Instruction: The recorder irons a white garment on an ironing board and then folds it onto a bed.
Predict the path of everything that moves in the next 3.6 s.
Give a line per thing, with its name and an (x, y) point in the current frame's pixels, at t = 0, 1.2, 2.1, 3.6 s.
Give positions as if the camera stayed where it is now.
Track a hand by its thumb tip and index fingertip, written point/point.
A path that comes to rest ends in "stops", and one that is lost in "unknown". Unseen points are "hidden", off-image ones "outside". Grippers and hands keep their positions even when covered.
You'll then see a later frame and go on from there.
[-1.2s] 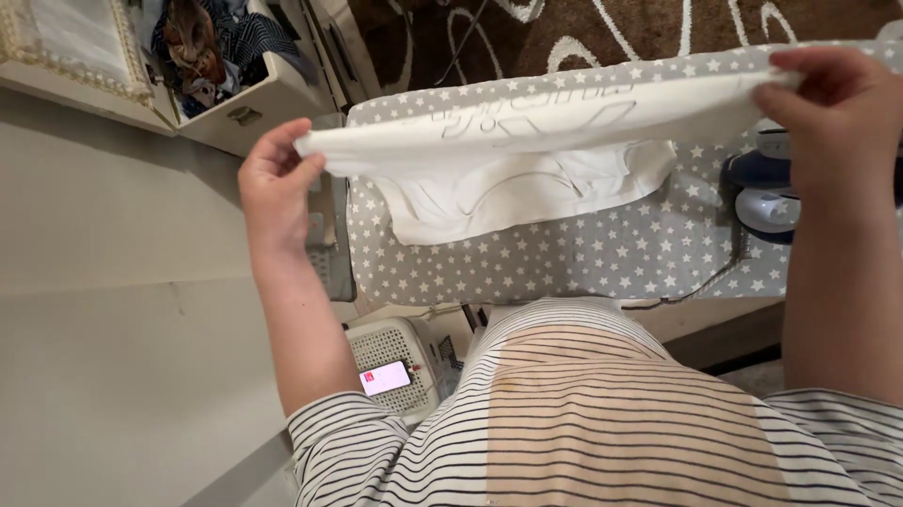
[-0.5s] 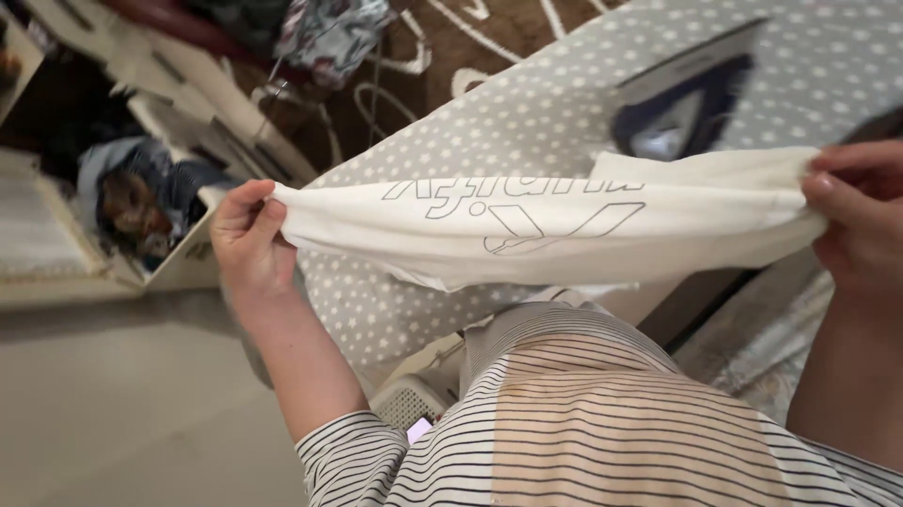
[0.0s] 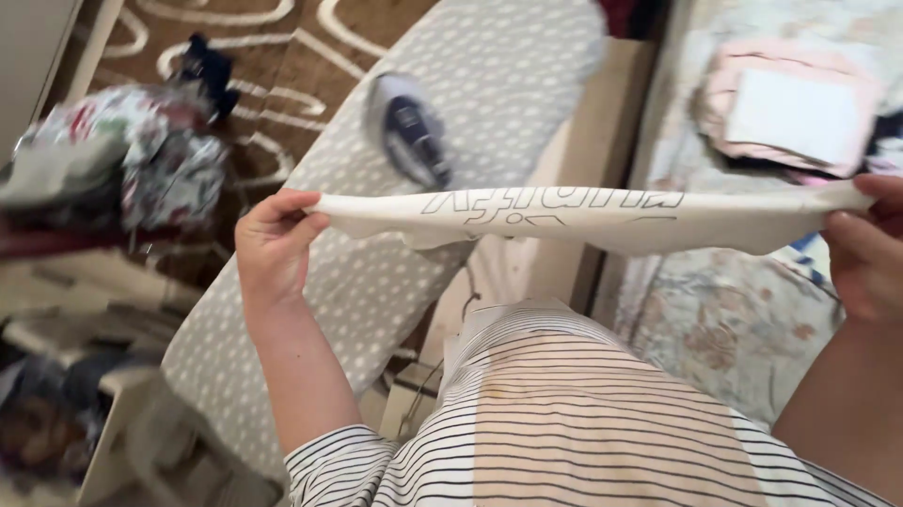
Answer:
white printed T-shirt: (578, 218) (796, 238) (709, 276) (601, 298)
left hand: (325, 218)/(313, 197) (732, 251)/(739, 241) (736, 214)/(755, 217) (609, 260)/(613, 236)
right hand: (842, 222)/(868, 200) (716, 271)/(718, 267) (742, 363)/(751, 359) (608, 355)/(617, 355)

